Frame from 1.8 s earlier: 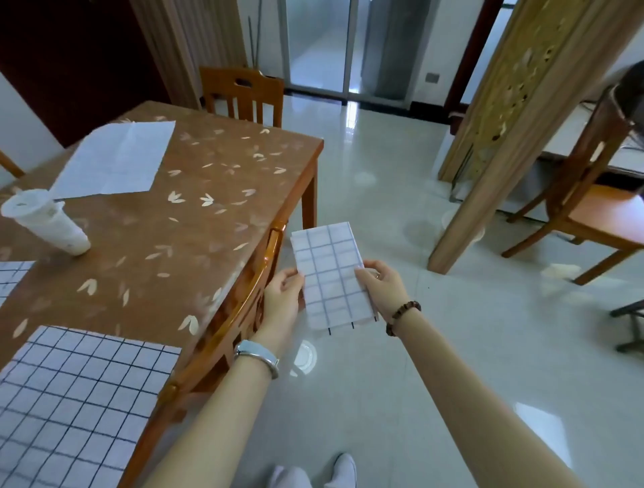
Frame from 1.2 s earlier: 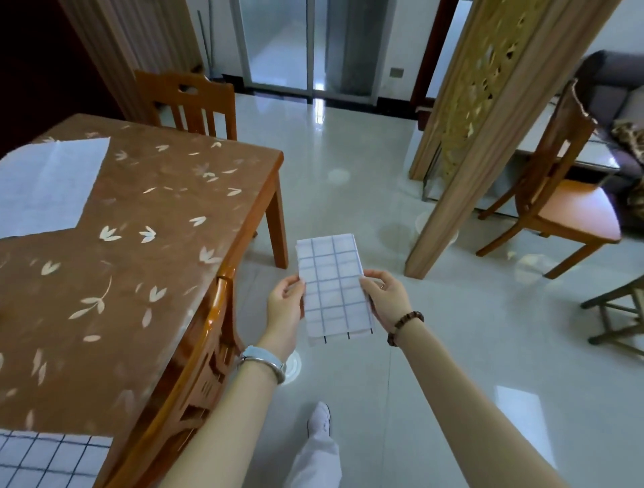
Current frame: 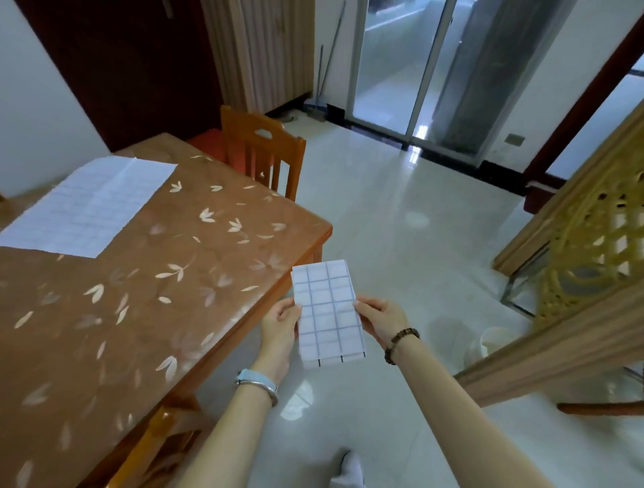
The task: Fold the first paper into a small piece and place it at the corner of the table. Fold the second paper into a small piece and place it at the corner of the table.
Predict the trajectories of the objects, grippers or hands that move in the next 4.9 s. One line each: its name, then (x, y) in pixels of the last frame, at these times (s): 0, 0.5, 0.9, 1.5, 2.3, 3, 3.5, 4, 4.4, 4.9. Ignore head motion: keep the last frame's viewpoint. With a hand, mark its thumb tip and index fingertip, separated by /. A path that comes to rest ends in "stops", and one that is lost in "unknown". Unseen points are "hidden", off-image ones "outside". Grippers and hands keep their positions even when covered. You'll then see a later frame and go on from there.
white grid-patterned paper: (328, 312) (338, 269) (333, 233) (307, 211) (299, 209) (297, 212) (289, 210) stops
left hand: (298, 307)/(301, 301) (314, 272)/(316, 267) (312, 237)/(314, 233) (289, 219)/(290, 218) (285, 224)/(284, 217) (281, 228)/(280, 224) (274, 224)/(271, 220) (251, 216)/(251, 212) (212, 228)/(212, 224) (171, 262)/(167, 255)
right hand: (354, 306)/(351, 302) (357, 262)/(352, 260) (348, 228)/(345, 228) (320, 206)/(317, 207) (311, 205)/(305, 205) (307, 208)/(305, 202) (303, 205)/(299, 203) (283, 182)/(282, 188) (258, 170)/(251, 178) (226, 180)/(216, 193)

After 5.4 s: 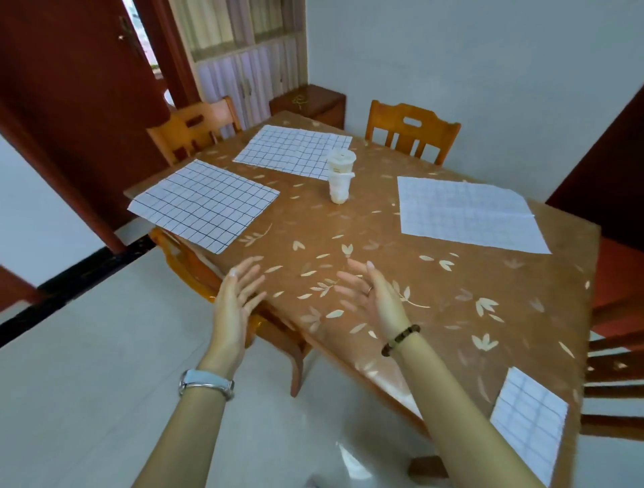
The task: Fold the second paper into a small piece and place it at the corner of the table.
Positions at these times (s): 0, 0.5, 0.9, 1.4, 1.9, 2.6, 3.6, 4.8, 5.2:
left hand: (233, 269)/(254, 258) (70, 302)/(100, 284) outside outside outside outside/(10, 154) (111, 131)/(129, 135) (116, 180)/(124, 183) (122, 187)/(125, 189)
right hand: (366, 263)/(346, 263) (232, 244)/(214, 248) (124, 238)/(108, 246) (80, 194)/(65, 201) (86, 182)/(71, 189) (84, 151)/(80, 155) (185, 144)/(179, 147) (160, 163)/(160, 169) (160, 164)/(159, 170)

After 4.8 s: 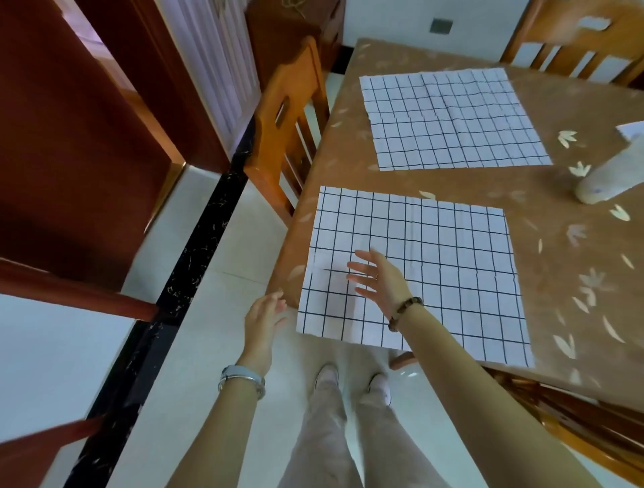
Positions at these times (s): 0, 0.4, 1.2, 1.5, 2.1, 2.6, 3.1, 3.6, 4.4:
white grid-patterned paper: (415, 270) (415, 270) (427, 272) (441, 273) (445, 277) (459, 285) (462, 284) (465, 282) (469, 281)
left hand: (274, 298)/(282, 294) (295, 308)/(295, 306) (346, 286)/(347, 270) (383, 279)/(380, 264) (408, 263)/(407, 253) (437, 269)/(425, 258) (438, 253)/(436, 258) (436, 248)/(438, 248) (446, 234)/(451, 231)
right hand: (370, 251)/(354, 254) (369, 252)/(353, 257) (359, 247)/(358, 252) (375, 244)/(378, 246) (492, 258)/(494, 258) (519, 295)/(529, 303) (528, 296)/(530, 305) (530, 297)/(531, 295) (458, 214)/(451, 210)

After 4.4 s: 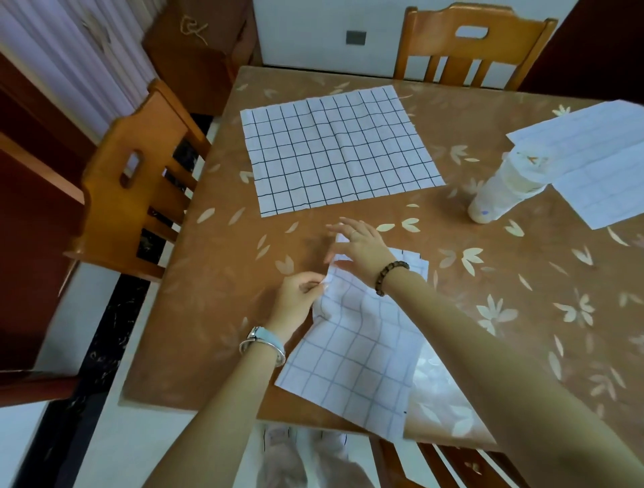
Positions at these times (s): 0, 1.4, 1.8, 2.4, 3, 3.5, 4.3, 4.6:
white grid-patterned paper: (360, 334) (358, 318) (362, 315) (361, 316) stops
left hand: (323, 288)/(328, 284) (265, 269)/(275, 277) (264, 279)/(260, 281) (269, 281)/(261, 273) (344, 305)/(332, 274) (352, 321)/(336, 290) (314, 310)/(308, 292) (328, 272)/(327, 260)
right hand: (332, 263)/(327, 259) (392, 243)/(394, 234) (433, 251)/(438, 245) (416, 262)/(412, 252) (363, 286)/(364, 258) (360, 310)/(355, 283) (399, 310)/(398, 287) (430, 307)/(431, 287)

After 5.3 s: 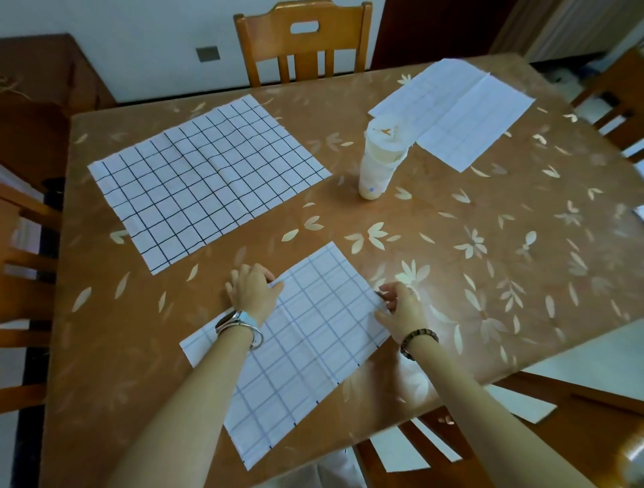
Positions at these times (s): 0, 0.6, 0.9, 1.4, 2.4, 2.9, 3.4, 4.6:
white grid-patterned paper: (295, 344) (299, 343) (298, 335) (290, 312) (233, 195) (266, 320) (278, 341) (269, 316)
left hand: (281, 279)/(271, 279) (299, 273)/(298, 279) (281, 267)/(282, 270) (241, 265)/(244, 266) (173, 223)/(176, 223) (229, 378)/(233, 372) (235, 392)/(238, 393) (212, 326)/(208, 336)
right hand: (378, 311)/(381, 291) (363, 310)/(378, 286) (362, 302)/(381, 289) (333, 299)/(334, 302) (303, 212)/(306, 211) (330, 334)/(330, 332) (339, 338)/(332, 342) (328, 320)/(338, 321)

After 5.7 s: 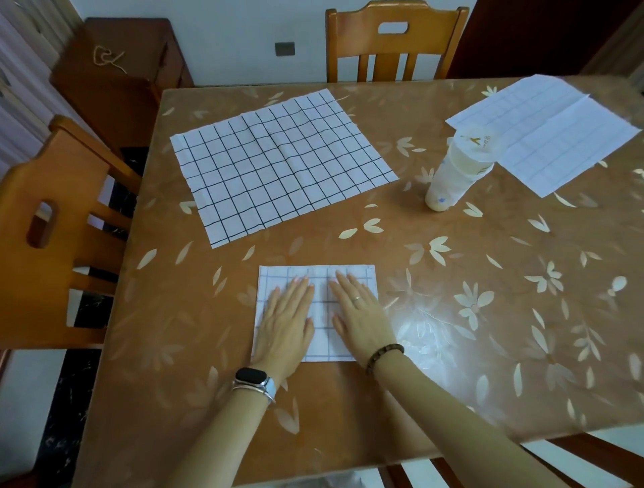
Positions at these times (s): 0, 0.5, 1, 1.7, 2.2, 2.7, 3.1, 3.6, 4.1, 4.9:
white grid-patterned paper: (320, 312) (320, 312) (320, 312) (320, 312) (316, 312) (299, 305) (328, 309) (318, 351) (333, 371) (324, 362)
left hand: (307, 314)/(308, 285) (290, 312)/(279, 283) (303, 333)/(296, 300) (307, 360)/(312, 321) (320, 356)/(312, 316) (300, 324)/(312, 305) (290, 301)/(302, 294) (285, 353)/(288, 338) (273, 360)/(289, 358) (274, 337)/(282, 336)
right hand: (337, 311)/(335, 280) (334, 304)/(346, 270) (314, 333)/(323, 300) (353, 373)/(345, 349) (383, 342)/(364, 343) (368, 304)/(387, 256) (363, 304)/(357, 286) (349, 339)/(350, 327) (370, 329)/(361, 333) (376, 326)/(351, 331)

